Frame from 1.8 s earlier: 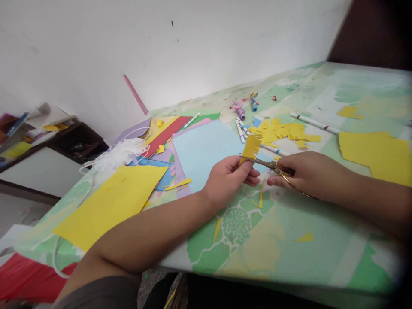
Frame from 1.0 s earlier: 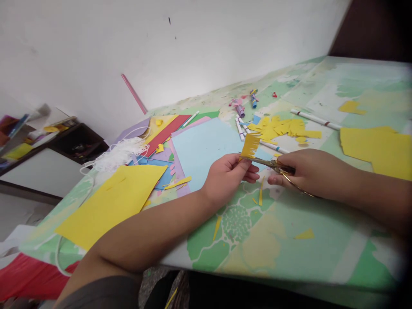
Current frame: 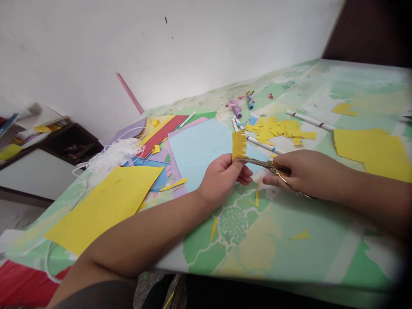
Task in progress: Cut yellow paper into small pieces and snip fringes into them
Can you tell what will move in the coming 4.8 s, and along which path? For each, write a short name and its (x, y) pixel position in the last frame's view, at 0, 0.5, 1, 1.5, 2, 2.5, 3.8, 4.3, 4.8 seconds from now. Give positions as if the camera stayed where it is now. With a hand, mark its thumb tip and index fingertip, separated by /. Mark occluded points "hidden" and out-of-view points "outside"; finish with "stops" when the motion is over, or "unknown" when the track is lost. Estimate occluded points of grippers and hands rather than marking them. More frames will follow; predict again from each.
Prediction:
small fringed yellow paper strip: (239, 146) (246, 150) (246, 149) (245, 149) (242, 148) (246, 148) (245, 145) (247, 146) (249, 147)

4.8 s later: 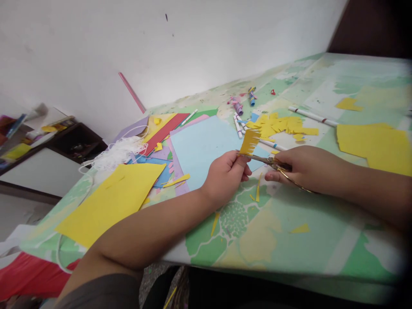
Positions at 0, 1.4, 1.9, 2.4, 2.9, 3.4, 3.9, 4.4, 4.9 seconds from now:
small fringed yellow paper strip: (249, 143) (249, 138) (245, 138) (241, 137) (252, 139) stops

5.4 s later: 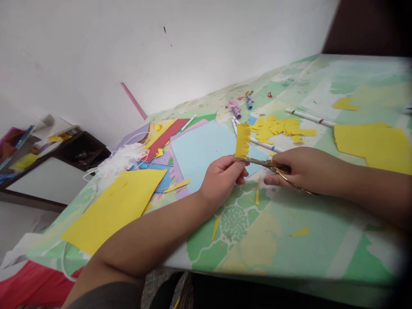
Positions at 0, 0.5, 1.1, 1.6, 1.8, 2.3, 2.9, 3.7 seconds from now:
gold metal scissors: (270, 164) (271, 165) (271, 165) (269, 166) (269, 167) (288, 134) (284, 138) (292, 131)
small fringed yellow paper strip: (243, 141) (246, 143) (238, 147) (237, 149) (236, 148) (236, 145) (245, 151) hidden
left hand: (245, 161)/(250, 166) (247, 163)/(250, 169) (247, 164)/(250, 170) (235, 151)/(237, 157) (237, 152)/(235, 156) (238, 152)/(235, 153) (242, 157)/(241, 158) (236, 158)/(240, 160)
right hand: (262, 180)/(283, 177) (261, 180)/(284, 177) (261, 179)/(284, 177) (261, 178)/(286, 176) (262, 180)/(287, 177) (272, 146)/(279, 157) (266, 151)/(269, 159) (286, 139)/(300, 137)

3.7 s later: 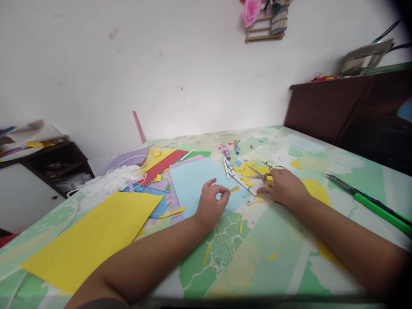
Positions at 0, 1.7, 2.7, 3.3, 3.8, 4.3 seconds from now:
gold metal scissors: (265, 178) hidden (307, 192) (320, 197) (379, 226) outside
L-shaped yellow paper sheet: (317, 194) (317, 194) (317, 194) (329, 223) (319, 202) (296, 239)
left hand: (227, 192)/(230, 194) (161, 189)/(158, 176) (181, 254)/(188, 258) (239, 267)/(240, 265) (291, 240)/(278, 223) (305, 263)/(291, 236)

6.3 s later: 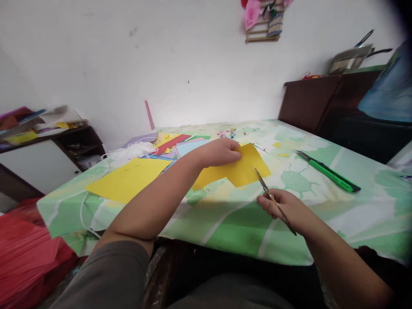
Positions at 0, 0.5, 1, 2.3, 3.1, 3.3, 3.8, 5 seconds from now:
gold metal scissors: (270, 196) (285, 194) (284, 194) (283, 195) (287, 192) (270, 196) (266, 191) (258, 196)
L-shaped yellow paper sheet: (232, 170) (248, 166) (249, 167) (244, 170) (236, 151) (244, 155) (254, 166) (253, 170)
left hand: (236, 159)/(240, 163) (253, 156)/(254, 161) (256, 154)/(258, 159) (249, 157)/(255, 163) (234, 134)/(234, 134) (239, 142)/(238, 141) (249, 158)/(249, 156) (251, 162)/(246, 161)
right hand: (255, 197)/(267, 208) (271, 195)/(283, 210) (273, 196)/(276, 208) (272, 200)/(285, 212) (279, 193)/(277, 208) (259, 194)/(260, 205) (251, 189)/(252, 197) (246, 192)/(245, 199)

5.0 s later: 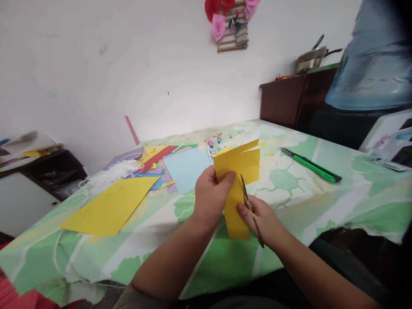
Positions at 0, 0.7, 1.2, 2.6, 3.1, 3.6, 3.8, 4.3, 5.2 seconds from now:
gold metal scissors: (248, 204) (238, 198) (240, 198) (229, 191) (228, 197) (231, 203) (230, 201) (231, 204) (239, 195)
L-shaped yellow paper sheet: (238, 179) (225, 177) (227, 179) (216, 174) (217, 181) (222, 188) (219, 187) (221, 190) (230, 181)
left hand: (234, 172)/(229, 171) (228, 183)/(220, 170) (229, 180)/(222, 168) (221, 177)/(219, 171) (215, 186)/(215, 189) (218, 192)/(221, 193) (214, 191)/(217, 193) (217, 196)/(216, 199) (228, 169)/(228, 174)
right hand: (234, 203)/(236, 209) (224, 200)/(227, 205) (225, 199)/(232, 211) (215, 194)/(223, 202) (212, 202)/(219, 206) (212, 205)/(220, 210) (211, 206)/(219, 212) (211, 210)/(220, 214) (221, 202)/(227, 207)

